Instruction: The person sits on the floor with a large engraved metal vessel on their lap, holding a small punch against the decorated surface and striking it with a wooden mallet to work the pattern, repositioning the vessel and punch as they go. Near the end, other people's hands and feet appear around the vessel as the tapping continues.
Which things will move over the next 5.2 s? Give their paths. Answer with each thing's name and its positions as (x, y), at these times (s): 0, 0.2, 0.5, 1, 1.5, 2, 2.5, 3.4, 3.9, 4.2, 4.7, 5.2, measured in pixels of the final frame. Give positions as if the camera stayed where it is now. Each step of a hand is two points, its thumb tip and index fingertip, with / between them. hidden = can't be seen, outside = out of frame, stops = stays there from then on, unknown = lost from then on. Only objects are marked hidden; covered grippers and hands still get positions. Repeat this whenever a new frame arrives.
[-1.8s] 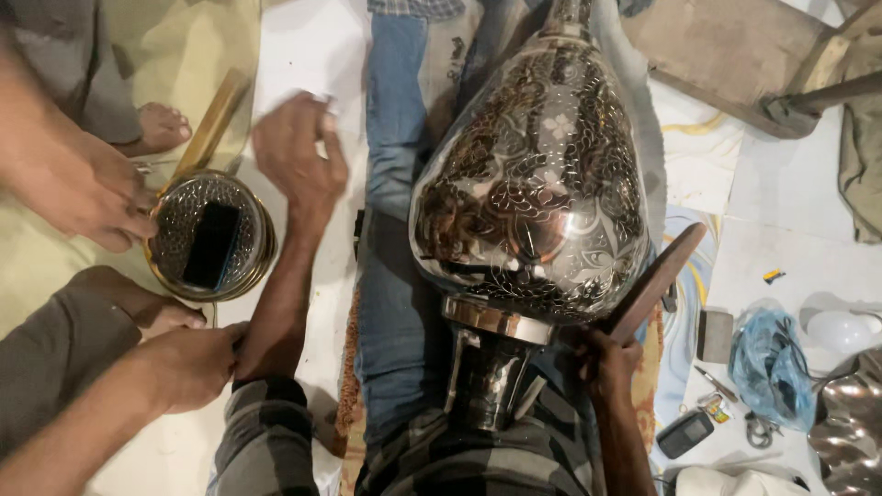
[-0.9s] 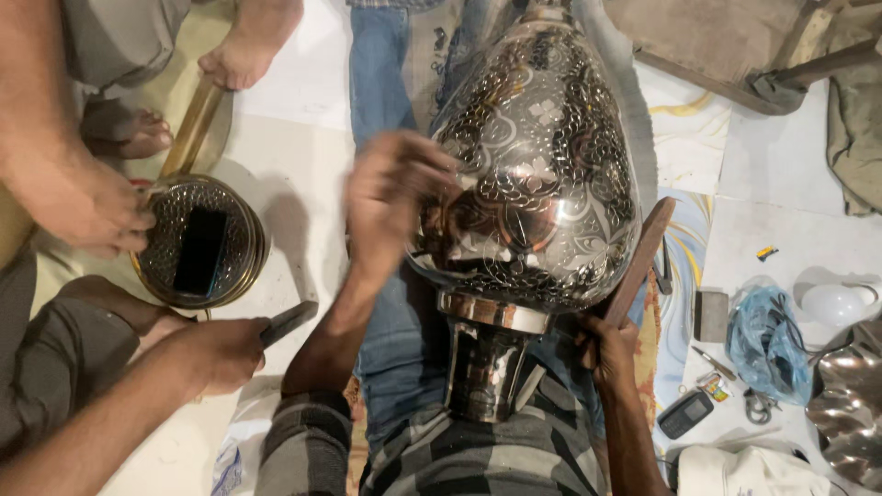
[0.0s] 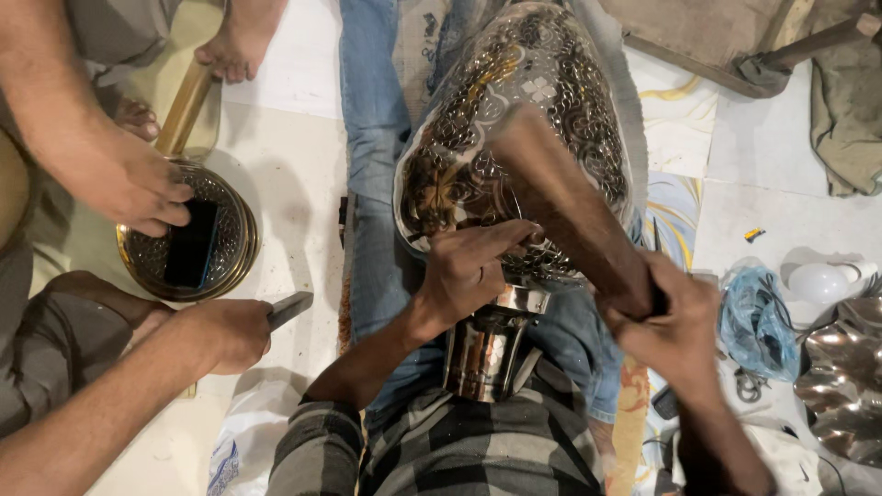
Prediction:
wooden mallet stick: (576, 214) (566, 191) (558, 236) (627, 280) (608, 246) (705, 191) (590, 203) (576, 185) (474, 174) (461, 223) (481, 226) (469, 233)
small metal punch: (531, 237) (532, 237) (541, 239) (557, 243) (556, 225) (563, 227) (541, 229) (537, 226) hidden hidden hidden hidden
left hand: (493, 249)/(529, 221) (498, 251)/(527, 226) (510, 254)/(550, 235) (515, 226)/(564, 242) (536, 232)/(565, 210) (516, 221)/(574, 220) (527, 234)/(573, 226) (499, 230)/(539, 210) (482, 249)/(496, 216) (481, 255)/(489, 235) (486, 250)/(503, 230) (469, 246)/(479, 236)
right hand: (615, 306)/(616, 271) (643, 300)/(653, 258) (634, 331)/(643, 284) (586, 347)/(612, 337) (568, 330)/(588, 308) (649, 286)/(668, 264) (635, 310)/(644, 277) (661, 297)/(667, 259) (615, 272)/(632, 224) (614, 240)/(608, 228) (618, 259)/(616, 229) (629, 265)/(618, 235)

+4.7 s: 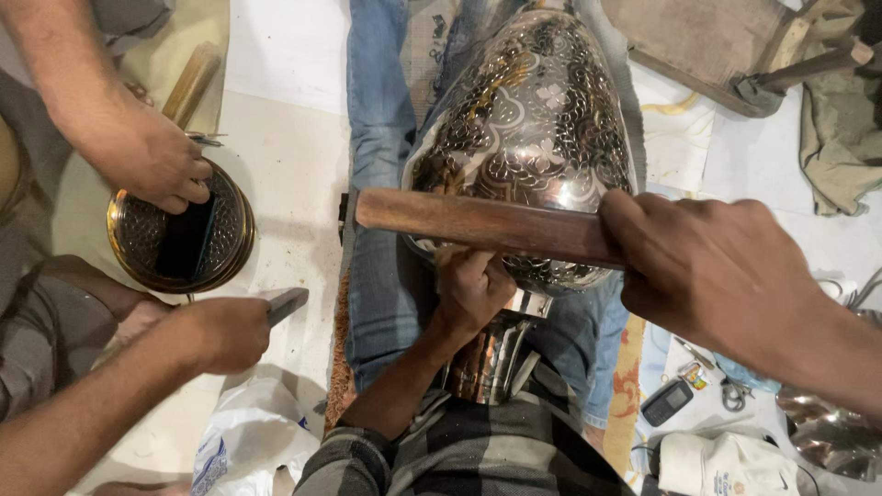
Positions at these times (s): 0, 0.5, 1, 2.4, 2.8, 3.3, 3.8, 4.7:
wooden mallet stick: (496, 227) (483, 234) (667, 206) (630, 263) (632, 303) (655, 359) (571, 375) (622, 328)
small metal punch: hidden hidden (564, 216) (575, 249) (568, 257) (556, 279) (537, 302) (581, 266)
left hand: (496, 252)/(514, 233) (479, 247)/(490, 238) (538, 229)/(578, 206) (529, 228)/(573, 242) (524, 237)/(572, 249) (527, 251)/(546, 273) (520, 270)/(540, 284) (550, 255)/(575, 266)
right hand: (632, 265)/(632, 236) (642, 272)/(633, 242) (569, 300)/(586, 292) (605, 331)/(630, 316) (591, 332)/(615, 329) (576, 340)/(595, 342) (577, 340)/(581, 349) (558, 332)/(576, 331)

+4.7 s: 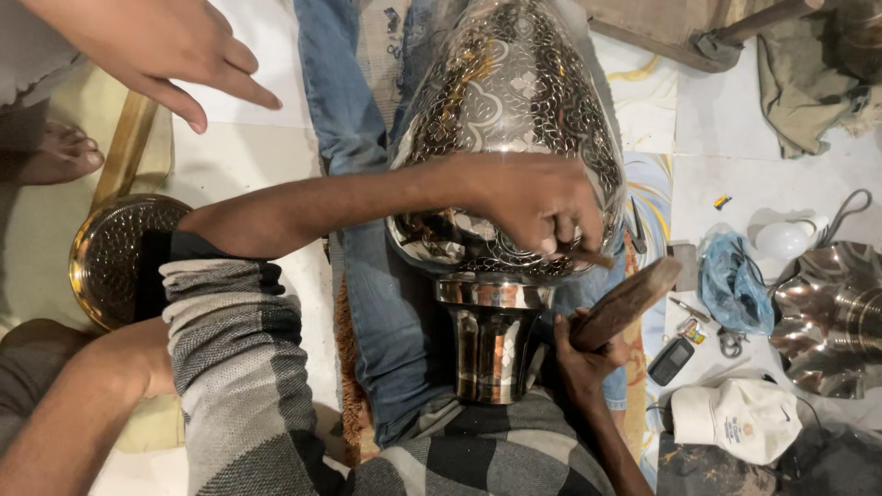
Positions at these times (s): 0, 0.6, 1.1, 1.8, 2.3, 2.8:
wooden mallet stick: (624, 303) (617, 299) (662, 333) (657, 226) (624, 179) (659, 213)
small metal punch: (586, 258) (574, 265) (566, 267) (565, 224) (543, 211) (557, 223)
left hand: (552, 250)/(580, 258) (553, 247)/(565, 264) (544, 245)/(549, 261) (522, 218)/(567, 224) (517, 219)/(558, 207) (513, 227)/(564, 218)
right hand: (563, 317)/(580, 313) (577, 314)/(591, 316) (581, 317)/(593, 323) (631, 308)/(642, 292) (650, 274)/(663, 256) (647, 286)/(663, 270)

